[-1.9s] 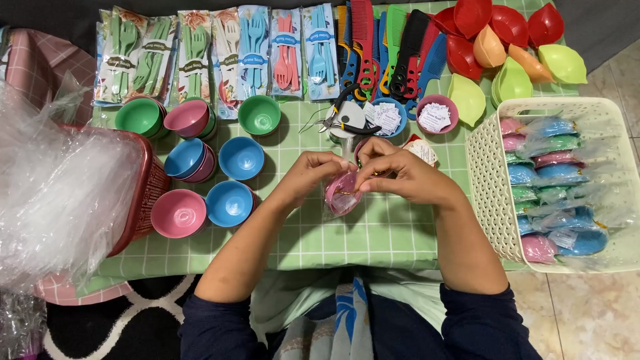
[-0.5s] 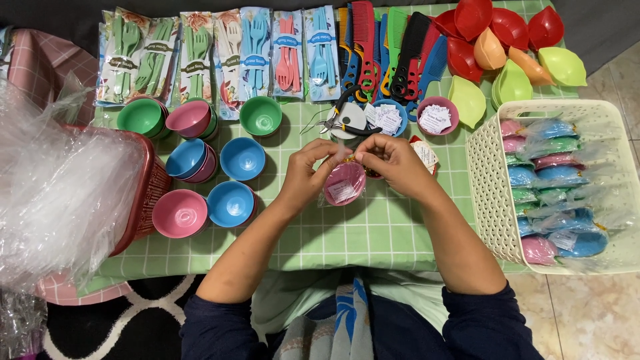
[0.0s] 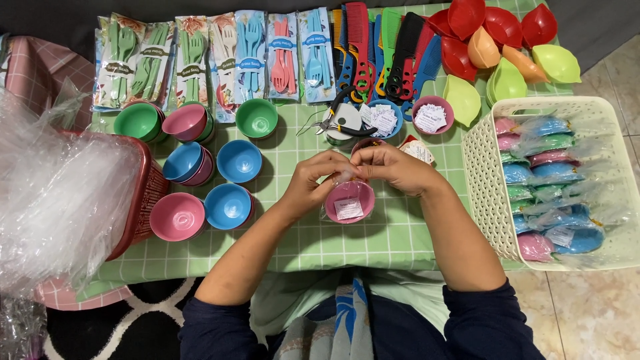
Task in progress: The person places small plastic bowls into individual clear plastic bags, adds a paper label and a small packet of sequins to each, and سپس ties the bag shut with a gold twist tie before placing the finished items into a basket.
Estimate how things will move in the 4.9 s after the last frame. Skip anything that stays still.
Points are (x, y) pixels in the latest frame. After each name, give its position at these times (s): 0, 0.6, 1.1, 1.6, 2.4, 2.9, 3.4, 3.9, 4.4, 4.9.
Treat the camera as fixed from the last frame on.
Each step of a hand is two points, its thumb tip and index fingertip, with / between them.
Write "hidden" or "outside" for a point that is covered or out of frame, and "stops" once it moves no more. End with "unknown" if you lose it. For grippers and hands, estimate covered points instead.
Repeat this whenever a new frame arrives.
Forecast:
pink bowl in tied clear bag: (349, 200) (351, 197) (341, 177) (340, 167) (337, 169) stops
left hand: (351, 172)/(357, 172) (349, 172)/(360, 175) (330, 157)/(341, 155) (327, 150)/(332, 148) (333, 150)/(330, 151) (335, 155)/(337, 145) (335, 155)/(330, 131) (331, 153)/(341, 150) (334, 162)/(342, 158) (337, 161)/(339, 160)
right hand: (350, 170)/(349, 174) (349, 172)/(347, 170) (325, 202)/(327, 153) (321, 182)/(338, 149) (317, 181)/(340, 151) (318, 185)/(340, 149) (322, 181)/(343, 150) (324, 191)/(344, 150) (320, 194)/(339, 154) (322, 187)/(342, 153)

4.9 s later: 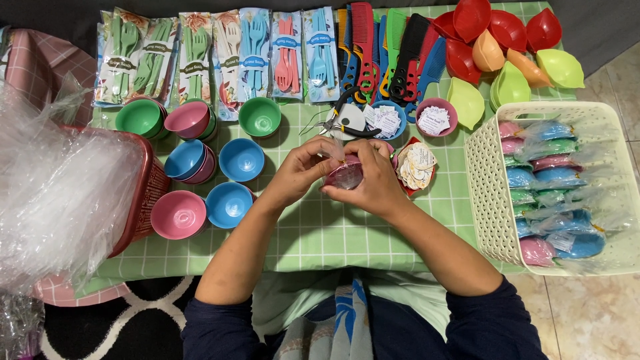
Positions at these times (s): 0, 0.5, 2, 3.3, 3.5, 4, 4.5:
pink bowl in tied clear bag: (344, 173) (348, 166) (351, 183) (354, 183) (354, 184) (353, 189) (346, 193)
left hand: (342, 162)/(343, 161) (343, 156)/(342, 145) (351, 163)/(352, 159) (347, 162)/(352, 162) (350, 165)/(352, 162) (349, 162)/(355, 159) (346, 152)/(346, 161)
right hand: (325, 187)/(346, 153) (329, 174)/(351, 150) (349, 144)/(353, 147) (345, 177)/(352, 161) (342, 180)/(349, 164) (338, 182)/(347, 167) (339, 183)/(345, 175)

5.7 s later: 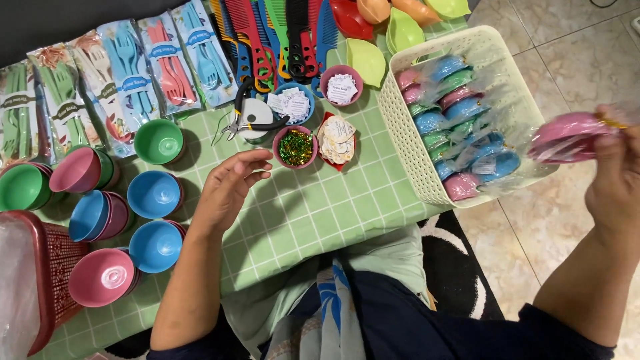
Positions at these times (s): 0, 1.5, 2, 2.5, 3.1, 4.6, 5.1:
pink bowl in tied clear bag: (570, 138) (499, 168) (493, 163) (499, 167) (494, 173) (476, 183) (476, 183)
left hand: (242, 164)/(266, 156) (247, 160)/(270, 155) (251, 161)/(275, 155) (252, 162)/(275, 155) (253, 162)/(276, 157) outside outside
right hand: (591, 133)/(582, 120) (506, 152)/(498, 144) (488, 128)/(515, 105) (513, 154)/(524, 151) (515, 164)/(521, 158) (301, 212)/(304, 211) (293, 216)/(295, 214)

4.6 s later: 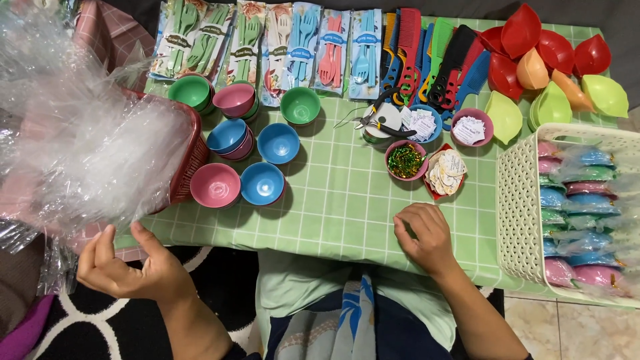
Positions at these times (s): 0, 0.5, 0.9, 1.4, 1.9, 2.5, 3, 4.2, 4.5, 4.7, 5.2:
pink plastic bowl: (215, 185) (215, 185) (215, 185) (215, 185) (222, 178) (249, 169) (321, 173) (373, 158) (369, 156) (370, 155) (361, 168)
clear plastic bag: hidden (123, 212) (159, 242) (164, 252) (160, 255) (204, 262) (260, 241) (357, 210) (365, 209) (366, 209) (359, 206)
green plastic bowl: hidden hidden hidden hidden hidden (228, 166) (303, 175) (311, 166) stops
left hand: (129, 219)/(113, 228) (131, 226)/(125, 231) (114, 290)/(103, 305) (103, 300)/(89, 315) (101, 308)/(93, 314) (147, 301)/(135, 304) (232, 251)/(232, 251) (364, 156)/(365, 155) (358, 152)/(356, 126) (357, 152)/(351, 116) (356, 152)/(366, 151)
right hand: (395, 218)/(398, 219) (385, 218)/(389, 218) (320, 176)/(326, 176) (229, 173)/(243, 170) (233, 159)/(236, 166) (263, 158)/(270, 158) (339, 166)/(340, 167) (389, 145)/(389, 144) (384, 139)/(373, 127) (391, 135)/(376, 124) (380, 141)/(368, 136)

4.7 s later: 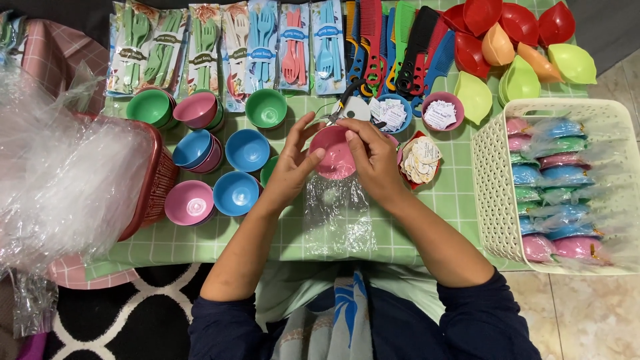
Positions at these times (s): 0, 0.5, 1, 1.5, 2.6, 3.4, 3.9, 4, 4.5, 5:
pink plastic bowl: (334, 153) (329, 166) (332, 168) (333, 169) (331, 164) (328, 161) (329, 169) (328, 168) (315, 160) (331, 139)
clear plastic bag: (338, 208) (332, 205) (334, 204) (334, 205) (330, 206) (329, 204) (327, 206) (327, 206) (320, 205) (358, 187)
white paper label: hidden hidden hidden hidden (338, 136) (327, 158) (329, 167) (329, 166) (323, 160) (332, 145)
left hand: (323, 151)/(313, 114) (323, 150)/(335, 147) (327, 158)/(336, 148) (328, 159)/(336, 146) (323, 149)/(335, 140) (320, 143)/(335, 138) (319, 145)/(338, 142) (316, 144)/(336, 140) (300, 132)/(328, 141) (305, 149)/(308, 130)
right hand: (352, 130)/(336, 120) (344, 137)/(332, 133) (392, 106)/(403, 108) (386, 115)/(373, 103) (350, 134)/(336, 123) (341, 144)/(334, 137) (339, 152)/(332, 145) (340, 147)/(333, 143) (337, 155)/(337, 152) (356, 129)/(356, 125)

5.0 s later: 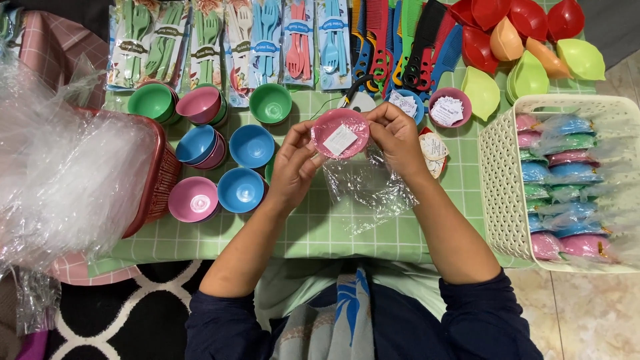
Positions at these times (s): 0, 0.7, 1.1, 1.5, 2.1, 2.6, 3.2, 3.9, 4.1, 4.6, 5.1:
pink plastic bowl: (340, 134) (341, 158) (339, 170) (338, 169) (331, 192) (351, 178) (344, 188) (350, 191) (349, 191) (348, 175) (354, 184)
clear plastic bag: (366, 183) (351, 199) (335, 200) (332, 201) (328, 201) (351, 195) (345, 189) (350, 180) (349, 177) (343, 162) (352, 168)
white paper label: (340, 140) (340, 166) (337, 167) (336, 169) (328, 184) (355, 176) (345, 184) (349, 190) (346, 187) (345, 174) (353, 183)
left hand: (312, 144)/(315, 125) (314, 143)/(314, 143) (312, 143)/(317, 139) (314, 148)/(317, 148) (318, 154)/(320, 155) (337, 152)/(353, 150) (340, 149)/(356, 147) (326, 144)/(346, 147) (329, 148)/(341, 140) (308, 140)/(327, 139) (349, 164)/(356, 151)
right hand: (365, 124)/(365, 120) (360, 139)/(361, 137) (349, 149)/(347, 143) (359, 150)/(353, 146) (350, 178)/(349, 172) (362, 159)/(359, 155) (358, 170)/(348, 169) (358, 151)/(359, 146) (363, 143)/(363, 140) (353, 129)/(353, 132) (363, 119)/(360, 137)

